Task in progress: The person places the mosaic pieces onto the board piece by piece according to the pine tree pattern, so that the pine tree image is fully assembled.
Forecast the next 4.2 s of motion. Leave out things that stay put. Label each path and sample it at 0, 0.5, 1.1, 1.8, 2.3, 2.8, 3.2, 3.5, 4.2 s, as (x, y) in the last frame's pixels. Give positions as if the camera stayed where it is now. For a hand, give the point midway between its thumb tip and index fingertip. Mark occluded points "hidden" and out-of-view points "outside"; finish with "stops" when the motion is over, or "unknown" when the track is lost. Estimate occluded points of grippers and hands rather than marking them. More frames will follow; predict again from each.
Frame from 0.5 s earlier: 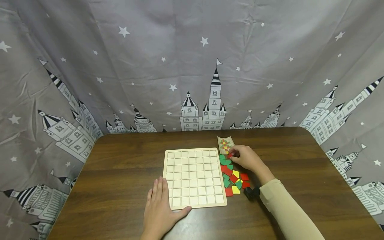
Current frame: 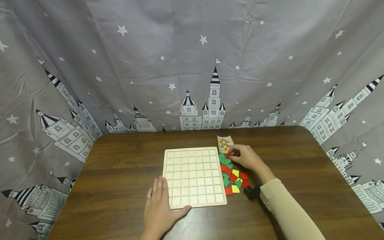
red triangle mosaic piece: (230, 155) (230, 155) (214, 149) (193, 151) (191, 153) stops
right hand: (221, 155) (221, 154) (206, 150) (186, 151) (184, 153) stops

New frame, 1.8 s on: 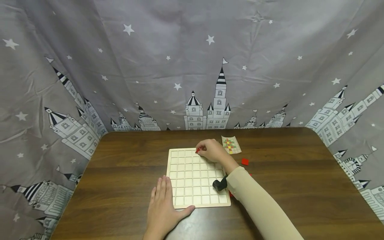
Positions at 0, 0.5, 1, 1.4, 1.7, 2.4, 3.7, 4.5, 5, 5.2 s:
right hand: (190, 151) (188, 152) (188, 152) (187, 152) (188, 153) (188, 155) (222, 145) (222, 160) (226, 160) (228, 161)

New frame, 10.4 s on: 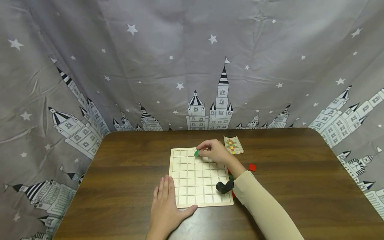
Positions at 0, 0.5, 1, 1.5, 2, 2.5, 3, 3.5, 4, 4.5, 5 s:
green quarter-circle mosaic piece: (197, 154) (191, 158) stops
right hand: (191, 152) (184, 156) (184, 158) (183, 159) (184, 160) (184, 160) (186, 158) (209, 155) (240, 159) (243, 163) (243, 166)

